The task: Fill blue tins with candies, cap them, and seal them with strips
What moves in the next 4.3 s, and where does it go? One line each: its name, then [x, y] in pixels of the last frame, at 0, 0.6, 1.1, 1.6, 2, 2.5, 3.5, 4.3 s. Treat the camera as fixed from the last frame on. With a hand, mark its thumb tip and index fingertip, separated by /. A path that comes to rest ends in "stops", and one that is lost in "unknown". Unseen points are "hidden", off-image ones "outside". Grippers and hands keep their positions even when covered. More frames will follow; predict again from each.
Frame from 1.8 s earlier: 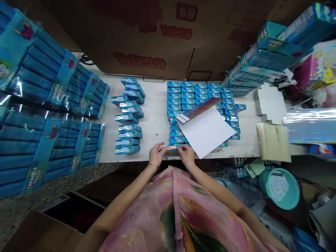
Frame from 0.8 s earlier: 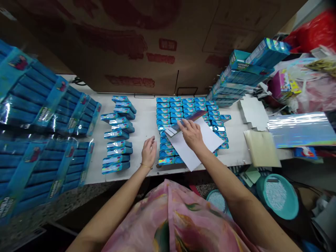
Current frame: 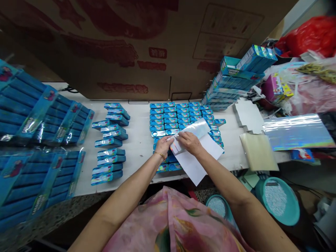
white backing sheet with holographic strips: [196, 150] [193, 142] [193, 142] [193, 142] [193, 143] [199, 144] stops
holographic sealing strip: [175, 136] [163, 157] [159, 161] stops
holographic sealing strip: hidden hidden hidden hidden hidden hidden [166, 152] [158, 154]
left hand: [175, 137]/[174, 136] [153, 156]/[157, 153] [151, 162]/[147, 157] [152, 162]/[150, 158] [154, 140]/[155, 137] [179, 134]/[177, 134] [155, 146]/[160, 145] [152, 154]/[149, 151]
right hand: [180, 141]/[177, 139] [171, 158]/[171, 160] [163, 160]/[163, 161] [164, 161]/[162, 157] [176, 141]/[171, 134] [187, 137]/[182, 133] [175, 150]/[175, 152] [163, 151]/[163, 152]

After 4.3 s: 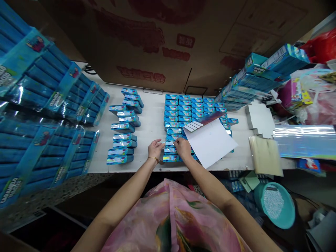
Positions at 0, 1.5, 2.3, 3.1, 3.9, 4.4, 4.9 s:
white backing sheet with holographic strips: [209, 139] [216, 140] [214, 138] [214, 138] [217, 140] stops
holographic sealing strip: hidden hidden hidden hidden hidden [209, 124] [202, 133]
left hand: [165, 143]/[161, 140] [199, 127]/[199, 124] [166, 132]/[162, 129] [165, 138]/[164, 135] [201, 128]/[201, 125] [208, 126]/[208, 127] [193, 124]/[195, 126]
right hand: [176, 142]/[175, 142] [217, 132]/[215, 132] [177, 132]/[176, 134] [177, 138]/[174, 134] [209, 130]/[206, 127] [214, 127]/[210, 125] [212, 133]/[210, 136]

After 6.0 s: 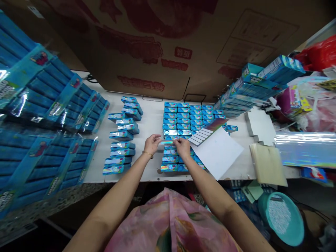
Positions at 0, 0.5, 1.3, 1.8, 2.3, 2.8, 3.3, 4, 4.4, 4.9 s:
white backing sheet with holographic strips: [216, 148] [216, 148] [213, 149] [217, 163] [217, 160] [212, 146] [212, 146] [212, 146] [212, 146] [207, 148]
holographic sealing strip: hidden hidden hidden hidden hidden [177, 129] [164, 125] [165, 127] [166, 132] hidden
left hand: [162, 140]/[161, 137] [164, 137]/[163, 135] [202, 133]/[199, 128] [222, 148]/[222, 146] [207, 144]/[208, 143] [171, 128]/[172, 127] [157, 121]/[158, 122] [161, 125]/[159, 122] [160, 128]/[163, 125] [195, 131]/[193, 127]
right hand: [174, 140]/[173, 142] [175, 138]/[175, 137] [213, 136]/[218, 128] [225, 145]/[218, 139] [230, 147]/[225, 147] [185, 125]/[184, 127] [168, 124]/[169, 126] [170, 124]/[170, 125] [173, 132]/[169, 127] [208, 134]/[210, 129]

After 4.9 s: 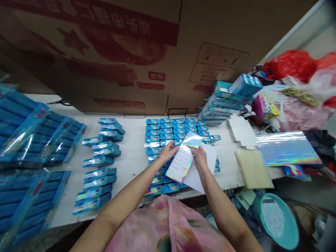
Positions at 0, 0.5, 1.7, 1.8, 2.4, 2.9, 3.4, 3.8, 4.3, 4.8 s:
white backing sheet with holographic strips: [193, 163] [187, 170] [180, 167] [180, 167] [180, 167] [180, 167] [180, 167] [182, 166] [182, 169] [178, 169]
holographic sealing strip: hidden hidden [162, 139] [158, 140] [148, 139] [148, 139] [149, 144] hidden hidden hidden
left hand: [178, 148]/[177, 143] [181, 148]/[181, 150] [156, 141]/[159, 139] [149, 139]/[152, 138] [142, 138]/[141, 135] [143, 138]/[144, 138] [143, 144]/[147, 140] [172, 146]/[171, 141] [174, 147]/[173, 148] [169, 145]/[169, 145]
right hand: [191, 149]/[193, 143] [183, 148]/[176, 144] [167, 137]/[166, 139] [162, 137]/[162, 139] [152, 137]/[152, 139] [154, 137]/[153, 139] [156, 142]/[152, 138] [184, 139]/[187, 131] [181, 142]/[177, 138] [173, 137]/[171, 139]

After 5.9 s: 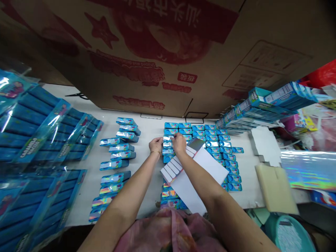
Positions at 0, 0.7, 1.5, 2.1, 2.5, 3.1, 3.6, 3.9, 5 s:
holographic sealing strip: hidden hidden hidden hidden hidden [188, 143] [167, 134] stops
left hand: [163, 138]/[163, 138] [192, 154]/[190, 150] [192, 150]/[190, 153] [195, 153]/[195, 152] [198, 158]/[200, 152] [181, 145]/[184, 143] [162, 136]/[159, 130] [162, 133]/[160, 128] [188, 146]/[187, 143]
right hand: [174, 138]/[173, 137] [206, 145]/[206, 138] [202, 145]/[199, 144] [199, 150]/[195, 146] [203, 154]/[197, 150] [199, 143]/[200, 146] [172, 132]/[173, 135] [173, 131]/[173, 133] unknown

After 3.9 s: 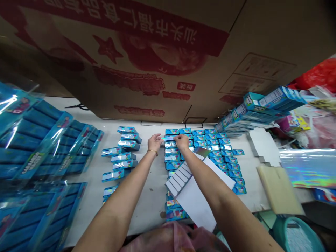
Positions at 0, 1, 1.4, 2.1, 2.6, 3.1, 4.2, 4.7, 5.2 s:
white backing sheet with holographic strips: [200, 188] [196, 186] [200, 188] [195, 183] [195, 183] [195, 183] [193, 183] [218, 170] [217, 158]
holographic sealing strip: hidden hidden hidden [184, 138] [168, 132] [169, 131] [173, 131] stops
left hand: [164, 139]/[161, 134] [191, 151]/[189, 148] [200, 157]/[201, 155] [176, 139]/[179, 140] [164, 131]/[161, 128] [163, 129]/[163, 125] [176, 143]/[173, 135] [186, 154]/[183, 143] [186, 154]/[182, 143]

